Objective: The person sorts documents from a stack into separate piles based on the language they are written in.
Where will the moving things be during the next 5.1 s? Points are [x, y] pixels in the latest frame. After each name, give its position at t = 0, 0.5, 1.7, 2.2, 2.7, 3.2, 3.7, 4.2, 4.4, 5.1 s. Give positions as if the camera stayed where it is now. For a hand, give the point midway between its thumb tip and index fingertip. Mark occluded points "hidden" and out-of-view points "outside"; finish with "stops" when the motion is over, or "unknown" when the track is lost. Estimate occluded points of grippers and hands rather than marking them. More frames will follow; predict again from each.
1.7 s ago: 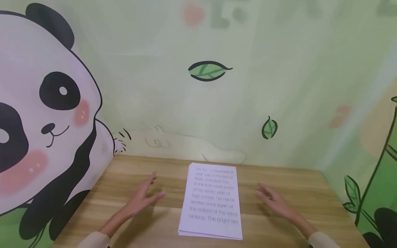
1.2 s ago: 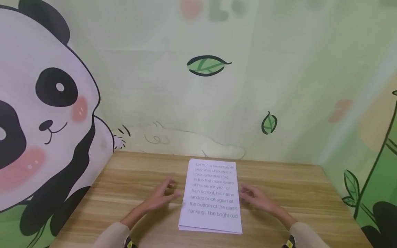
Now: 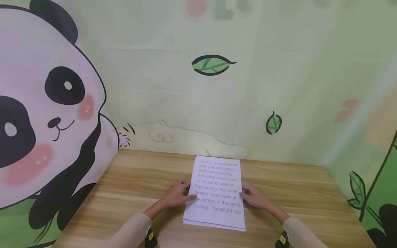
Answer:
white sheet with English text: [216, 191] [216, 191] [211, 188] [201, 187] [192, 186] [183, 183] [172, 183] [162, 186] [160, 188] [156, 187]
left hand: [193, 184] [193, 184] [185, 184] [175, 183] [166, 183] [158, 180] [147, 178] [137, 179] [135, 182] [133, 177]
right hand: [232, 185] [234, 184] [233, 183] [224, 183] [217, 182] [208, 180] [196, 179] [187, 183] [185, 184] [183, 185]

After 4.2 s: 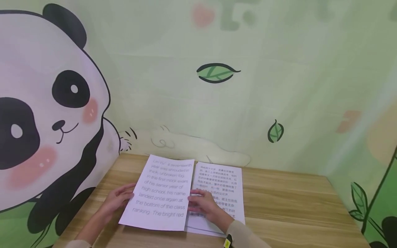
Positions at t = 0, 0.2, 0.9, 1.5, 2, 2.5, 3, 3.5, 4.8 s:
left hand: [138, 184] [135, 187] [133, 182] [147, 178] [176, 186] [190, 192] stops
right hand: [187, 189] [186, 190] [184, 191] [209, 187] [237, 189] [243, 194] [238, 193] stops

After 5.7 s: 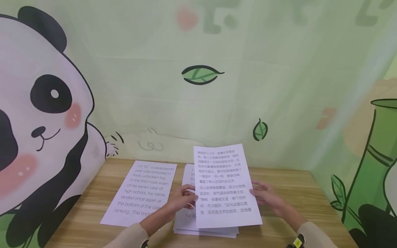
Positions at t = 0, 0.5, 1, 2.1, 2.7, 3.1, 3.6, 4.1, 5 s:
white sheet with Chinese text: [224, 185] [237, 190] [248, 192] [272, 194] [274, 202] stops
left hand: [195, 189] [209, 192] [218, 193] [242, 193] [243, 197] [243, 199] [235, 195] [203, 187] [176, 194]
right hand: [243, 181] [256, 184] [265, 186] [285, 187] [289, 193] [292, 195] [295, 196] [273, 195] [235, 196]

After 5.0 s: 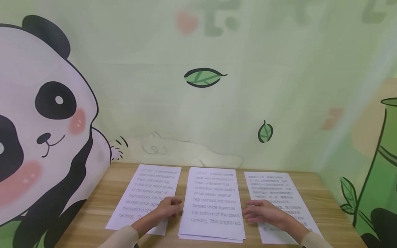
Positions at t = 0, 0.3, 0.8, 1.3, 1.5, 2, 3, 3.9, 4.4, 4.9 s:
white sheet with English text: [212, 201] [212, 201] [212, 201] [212, 203] [211, 202] [211, 201] [202, 188] [177, 188] [168, 192] [155, 194]
left hand: [180, 198] [184, 198] [184, 199] [185, 197] [185, 199] [185, 199] [175, 191] [150, 189] [141, 191] [131, 193]
right hand: [241, 200] [235, 202] [236, 203] [234, 199] [232, 200] [232, 198] [226, 189] [201, 191] [191, 193] [180, 193]

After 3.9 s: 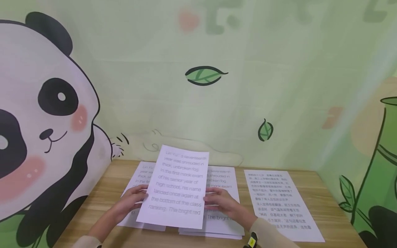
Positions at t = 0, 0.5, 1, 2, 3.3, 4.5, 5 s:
white sheet with English text: [178, 185] [168, 189] [156, 186] [152, 185] stops
white sheet with English text: [220, 186] [220, 186] [220, 186] [220, 186] [220, 186] [212, 197] [216, 195]
left hand: [151, 186] [142, 188] [132, 190] [122, 188] [179, 194] [186, 195] [189, 196]
right hand: [202, 189] [192, 191] [181, 190] [176, 192] [233, 191] stops

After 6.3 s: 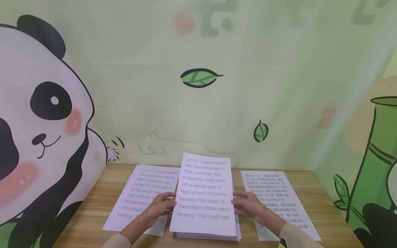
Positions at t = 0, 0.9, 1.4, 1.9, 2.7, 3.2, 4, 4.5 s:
white sheet with English text: [205, 194] [186, 187] [171, 190] [157, 193] [148, 198] stops
left hand: [175, 193] [158, 189] [145, 189] [132, 192] [122, 193] [129, 189] [171, 195] [180, 200]
right hand: [227, 192] [210, 189] [195, 190] [182, 189] [174, 196] [181, 196] [224, 193] [232, 194]

